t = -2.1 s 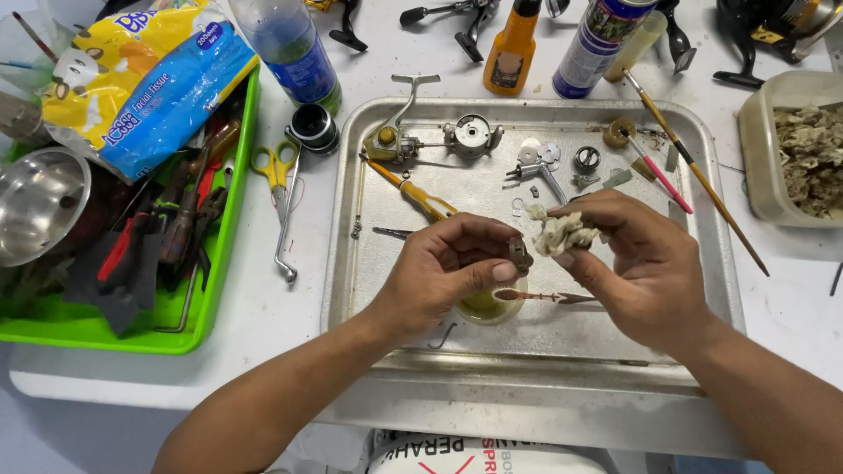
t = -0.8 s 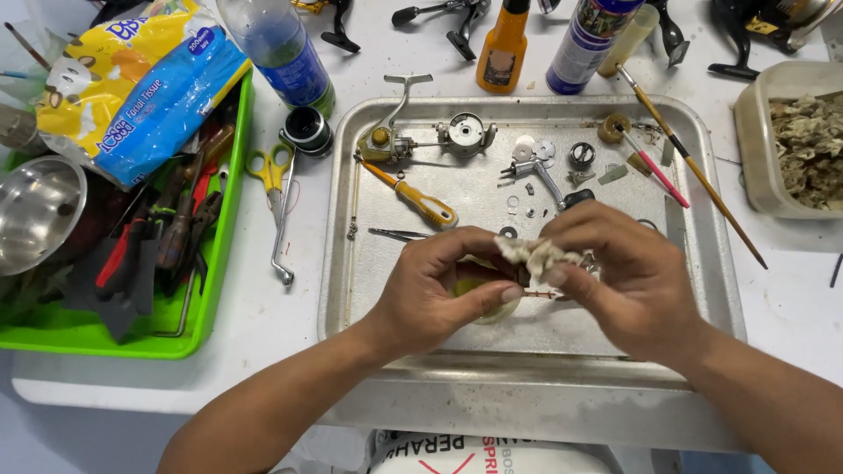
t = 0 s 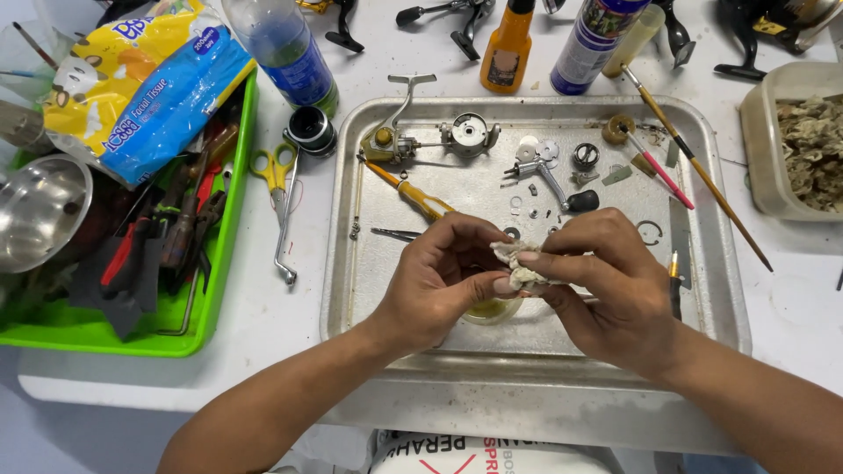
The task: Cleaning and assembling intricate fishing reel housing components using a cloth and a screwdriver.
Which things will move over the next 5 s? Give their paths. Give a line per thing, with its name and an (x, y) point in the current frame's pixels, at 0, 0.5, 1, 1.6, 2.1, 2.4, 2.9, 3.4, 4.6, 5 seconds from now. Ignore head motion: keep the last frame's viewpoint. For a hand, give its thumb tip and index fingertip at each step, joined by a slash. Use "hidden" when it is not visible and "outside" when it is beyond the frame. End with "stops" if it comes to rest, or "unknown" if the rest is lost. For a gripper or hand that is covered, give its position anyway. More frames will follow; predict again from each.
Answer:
crumpled dirty tissue: (522, 270) (513, 268) (513, 260) (531, 274) (553, 276) (552, 277) (535, 297) (587, 248) (594, 239) (553, 279)
small dark round bearing housing: hidden hidden hidden hidden hidden hidden (511, 289) (514, 279) (507, 276) (506, 264)
left hand: (508, 284)/(500, 243) (504, 286)/(497, 240) (503, 282)/(495, 228) (504, 295)/(496, 211) (502, 289)/(492, 217) (503, 302)/(497, 233) (509, 310)/(492, 198) (505, 302)/(499, 206) (501, 300)/(480, 183) (502, 290)/(488, 228)
right hand: (534, 280)/(526, 258) (530, 279)/(518, 261) (533, 279)/(517, 258) (533, 290)/(520, 245) (546, 293)/(535, 246) (550, 290)/(537, 247) (538, 312)/(513, 257) (563, 270)/(552, 226) (582, 258)/(583, 221) (535, 293)/(523, 271)

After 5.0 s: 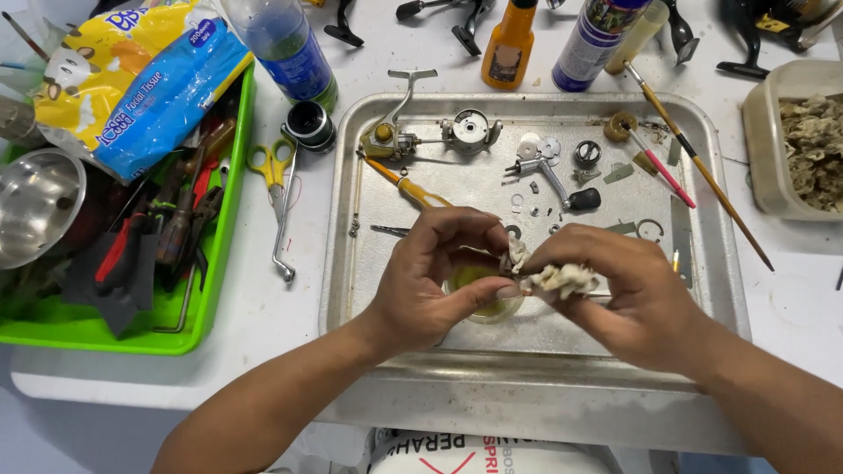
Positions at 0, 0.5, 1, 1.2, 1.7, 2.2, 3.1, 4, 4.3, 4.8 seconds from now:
crumpled dirty tissue: (556, 278) (578, 257) (568, 306) (582, 308) (566, 321) (577, 310) (572, 296) (575, 284) (567, 290) (569, 297)
small dark round bearing housing: (508, 263) (507, 268) (514, 287) (522, 288) (521, 279) (527, 286) (518, 274) (522, 288) (523, 294) (524, 286)
left hand: (504, 289)/(491, 226) (520, 300)/(496, 238) (522, 323)/(498, 232) (521, 322)/(502, 237) (515, 305)/(502, 257) (518, 309)/(517, 274) (514, 293)/(508, 265) (526, 312)/(528, 290) (529, 316)/(513, 287) (515, 287)/(518, 248)
right hand: (537, 292)/(526, 270) (568, 279)/(553, 238) (548, 311)/(525, 286) (545, 314)/(535, 294) (547, 297)/(531, 283) (540, 288)/(550, 269) (529, 280)/(530, 265) (529, 284)/(537, 278) (525, 288)/(518, 277) (529, 281)/(530, 254)

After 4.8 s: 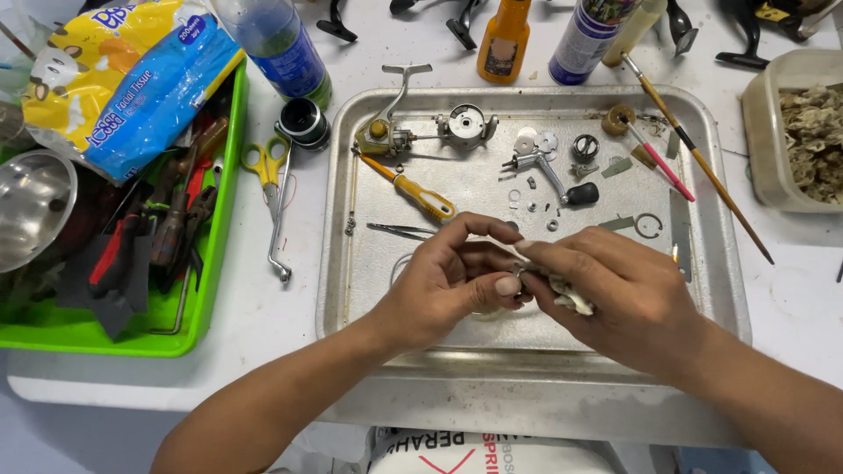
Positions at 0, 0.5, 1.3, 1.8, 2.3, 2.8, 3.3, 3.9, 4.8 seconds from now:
crumpled dirty tissue: (566, 292) (564, 301) (564, 283) (591, 273) (565, 292) (563, 273) (591, 270) (568, 312) (560, 315)
small dark round bearing housing: (520, 282) (517, 268) (519, 273) (509, 250) (511, 263) (516, 275) (515, 258) (514, 271) (519, 280)
left hand: (511, 284)/(514, 244) (512, 287)/(517, 252) (516, 291)/(517, 267) (504, 273)/(498, 240) (511, 285)/(506, 253) (520, 291)/(515, 261) (507, 277)/(515, 236) (509, 287)/(515, 256) (518, 299)/(526, 268)
right hand: (526, 277)/(526, 250) (524, 279)/(536, 264) (521, 266)/(539, 264) (544, 251)/(557, 251) (522, 267)/(521, 250) (522, 263)/(528, 258) (538, 266)/(548, 252) (539, 301)/(526, 282) (524, 290)/(534, 285)

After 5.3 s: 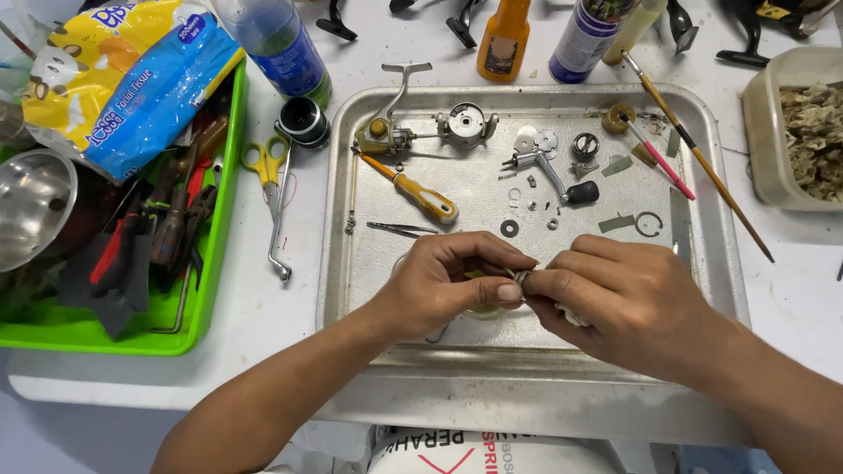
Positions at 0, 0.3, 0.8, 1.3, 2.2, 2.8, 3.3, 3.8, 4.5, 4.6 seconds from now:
crumpled dirty tissue: (569, 313) (578, 298) (566, 299) (637, 245) (597, 218) (549, 242) (543, 211) (528, 157) (363, 175) (372, 197)
small dark round bearing housing: (520, 278) (521, 278) (521, 283) (510, 247) (473, 219) (509, 237) (504, 201) (489, 191) stops
left hand: (517, 295)/(529, 264) (513, 295)/(525, 260) (517, 301)/(524, 271) (492, 262)/(514, 227) (476, 241)/(475, 200) (507, 260)/(516, 219) (478, 229)/(470, 165) (443, 187)/(435, 161) (393, 168)/(395, 170) (409, 198)/(403, 186)
right hand: (524, 287)/(527, 284) (526, 297)/(528, 288) (523, 293)/(537, 288) (604, 249)/(596, 220) (608, 201)/(572, 194) (502, 258)/(527, 233) (503, 223)/(512, 187) (503, 182)/(506, 140) (576, 119)/(559, 95) (623, 139)/(611, 120)

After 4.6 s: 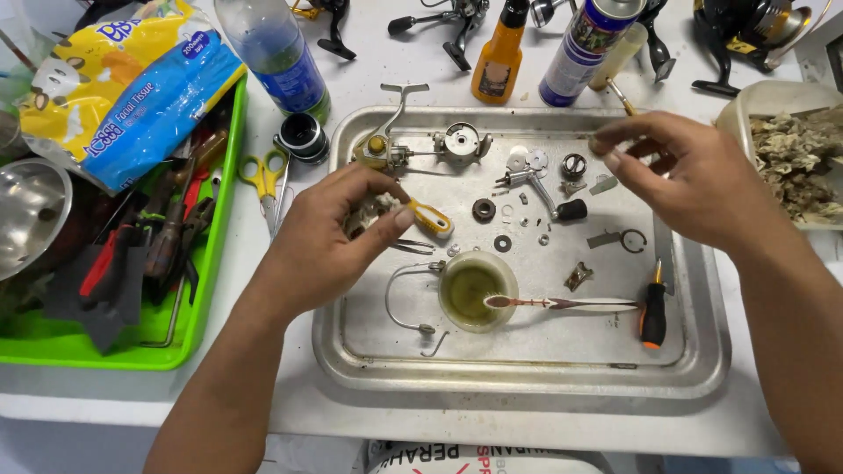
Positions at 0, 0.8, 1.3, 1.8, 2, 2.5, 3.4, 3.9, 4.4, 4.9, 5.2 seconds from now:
crumpled dirty tissue: (373, 213) (361, 279) (375, 306) stops
silver reel rotor: (461, 142) (461, 142) (461, 142) (461, 142) (464, 133) (477, 192) (467, 254) (451, 258) (464, 283) (451, 261) (455, 263)
left hand: (411, 215)/(404, 203) (400, 282)/(387, 279) (377, 254)/(381, 226) (385, 217)/(392, 194) (386, 215)/(392, 196) (435, 249)/(419, 163) (462, 273)/(459, 224) (472, 283)/(449, 212) (492, 328)/(462, 240) (473, 280)/(446, 208) (475, 280)/(454, 210)
right hand: (610, 162)/(598, 144) (644, 178)/(650, 158) (639, 182)/(639, 165) (501, 157)/(492, 117) (493, 147)/(495, 130) (510, 222)/(511, 199) (492, 271)/(494, 233) (487, 265)/(485, 244) (479, 284)/(477, 263) (480, 295)/(479, 227) (479, 284)/(473, 231)

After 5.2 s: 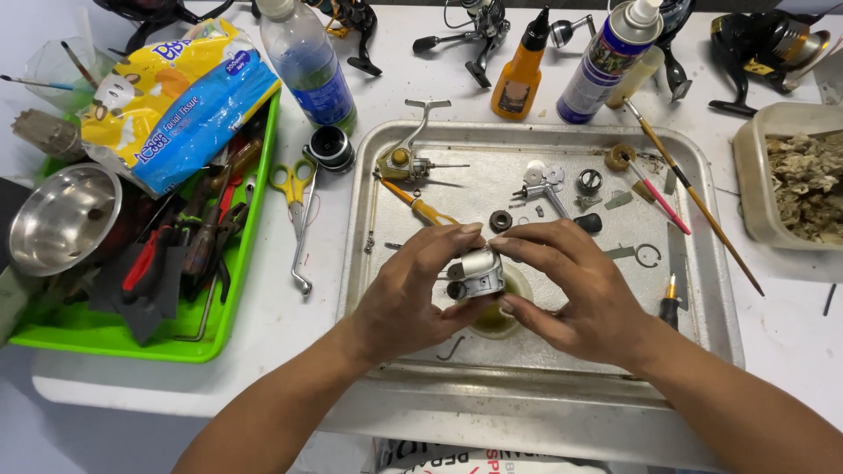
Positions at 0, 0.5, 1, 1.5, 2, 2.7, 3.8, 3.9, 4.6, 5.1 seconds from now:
silver reel rotor: (476, 274) (481, 270) (489, 273) (489, 274) (485, 279) (444, 225) (410, 183) (410, 184) (484, 357) (440, 366)
black and orange screwdriver: (669, 311) (669, 311) (669, 311) (669, 311) (669, 311) (669, 311) (669, 324) (675, 324) (639, 293) (543, 329)
left hand: (494, 290)/(478, 224) (498, 289)/(482, 233) (498, 292)/(491, 259) (500, 297)/(496, 256) (499, 310)/(489, 239) (452, 246)/(433, 186) (394, 173)/(405, 150) (390, 173)/(403, 152) (483, 379)/(525, 350) (443, 375)/(485, 377)
right hand: (498, 294)/(494, 244) (502, 294)/(500, 242) (503, 292)/(502, 243) (503, 298)/(501, 244) (500, 307)/(505, 251) (616, 215)/(623, 210) (690, 357)/(659, 338) (696, 354)/(666, 331) (667, 293)/(662, 241) (545, 345)/(563, 295)

